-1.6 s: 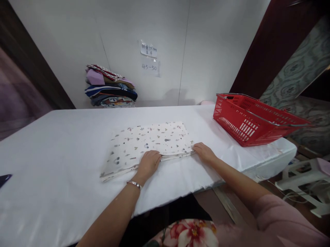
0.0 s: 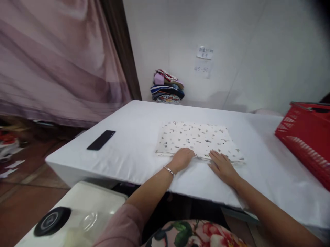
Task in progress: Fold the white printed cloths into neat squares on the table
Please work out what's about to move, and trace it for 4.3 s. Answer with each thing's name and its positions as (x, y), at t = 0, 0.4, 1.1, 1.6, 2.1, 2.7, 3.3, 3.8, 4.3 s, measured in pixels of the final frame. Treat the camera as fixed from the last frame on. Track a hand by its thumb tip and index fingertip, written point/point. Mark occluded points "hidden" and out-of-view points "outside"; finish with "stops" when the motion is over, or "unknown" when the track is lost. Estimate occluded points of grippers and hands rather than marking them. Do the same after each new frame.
left hand: (191, 156)/(194, 157) (155, 148)/(155, 148) (155, 153)/(158, 149) (156, 150)/(155, 151) (153, 143)/(154, 147) (155, 145)/(153, 144) (167, 137)/(164, 132) (162, 133)/(158, 132) (163, 125)/(160, 125)
right hand: (210, 164)/(208, 154) (210, 165)/(207, 154) (174, 157)/(171, 150) (174, 158)/(170, 152) (173, 157)/(169, 153) (209, 148)/(209, 142) (210, 136)/(211, 130) (211, 129)/(211, 125) (214, 128)/(216, 126)

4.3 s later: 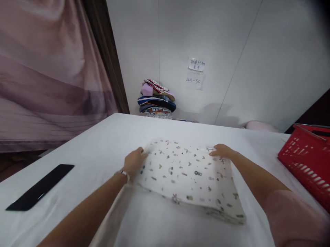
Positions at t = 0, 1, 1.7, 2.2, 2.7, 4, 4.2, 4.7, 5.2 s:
white printed cloth: (187, 174) (185, 160) (183, 180) (183, 180) (184, 181) (184, 177) stops
right hand: (211, 153)/(213, 148) (223, 174)/(228, 177) (227, 208)/(222, 196) (219, 219)/(212, 212) (221, 223)/(214, 217) (221, 220)/(214, 219) (220, 224)/(212, 218) stops

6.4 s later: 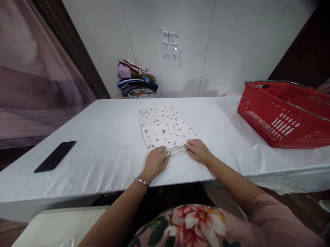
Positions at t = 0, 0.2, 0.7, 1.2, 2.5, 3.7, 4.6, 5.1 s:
left hand: (166, 157)/(167, 155) (166, 155)/(167, 154) (164, 153)/(166, 153) (163, 155)/(168, 154) (166, 152)/(168, 151) (182, 150)/(182, 152) (180, 149)/(182, 148) (178, 144)/(179, 146)
right hand: (189, 150)/(185, 148) (189, 149)/(186, 148) (190, 146)/(186, 147) (189, 148)/(185, 148) (188, 146)/(184, 145) (187, 144)/(185, 145) (188, 147)/(183, 143) (197, 146)/(194, 145)

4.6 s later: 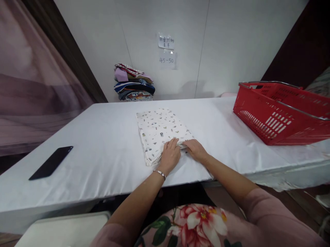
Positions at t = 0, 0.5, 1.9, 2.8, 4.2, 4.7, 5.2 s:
left hand: (179, 150)/(180, 149) (177, 145)/(177, 148) (177, 145)/(178, 148) (179, 148)/(180, 149) (175, 144)/(177, 147) (177, 147)/(179, 149) (178, 148)/(180, 149)
right hand: (186, 148)/(181, 144) (195, 147)/(193, 146) (196, 146)/(194, 143) (199, 143)/(196, 141) (195, 141)/(192, 139) stops

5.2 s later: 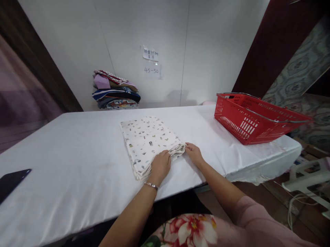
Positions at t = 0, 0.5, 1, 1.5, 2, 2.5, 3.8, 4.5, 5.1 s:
white printed cloth: (150, 141) (151, 142) (152, 143) (152, 143) (152, 144) (152, 144) (155, 145) (154, 148) (153, 148)
left hand: (170, 157)/(171, 157) (171, 159)/(173, 159) (172, 163)/(175, 163) (177, 158)/(180, 158) (179, 162)/(181, 164) (180, 164)/(181, 163) (154, 180)/(157, 173) (137, 185)/(138, 195) (138, 189)/(143, 188)
right hand: (185, 148)/(183, 149) (193, 152)/(191, 154) (193, 153)/(192, 154) (192, 150)/(192, 152) (191, 152)/(191, 154) (190, 155)/(187, 148) (191, 155)/(189, 152) (159, 182)/(150, 175) (146, 184)/(141, 181)

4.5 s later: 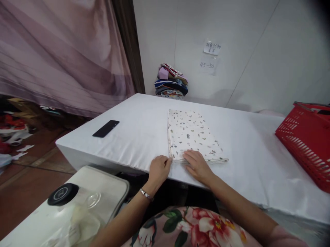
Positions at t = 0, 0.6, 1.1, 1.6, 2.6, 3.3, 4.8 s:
white printed cloth: (192, 136) (190, 135) (190, 135) (190, 135) (190, 136) (190, 137) (191, 91)
left hand: (170, 159)/(169, 166) (171, 162)/(174, 163) (172, 156)/(169, 159) (174, 155)/(172, 155) (175, 156)/(173, 160) (173, 154)/(173, 162) (181, 68)/(180, 69)
right hand: (187, 165)/(182, 156) (177, 161)/(174, 157) (180, 153)/(179, 155) (182, 153)/(181, 157) (179, 155)/(177, 154) (176, 164)/(170, 156) (224, 74)/(218, 79)

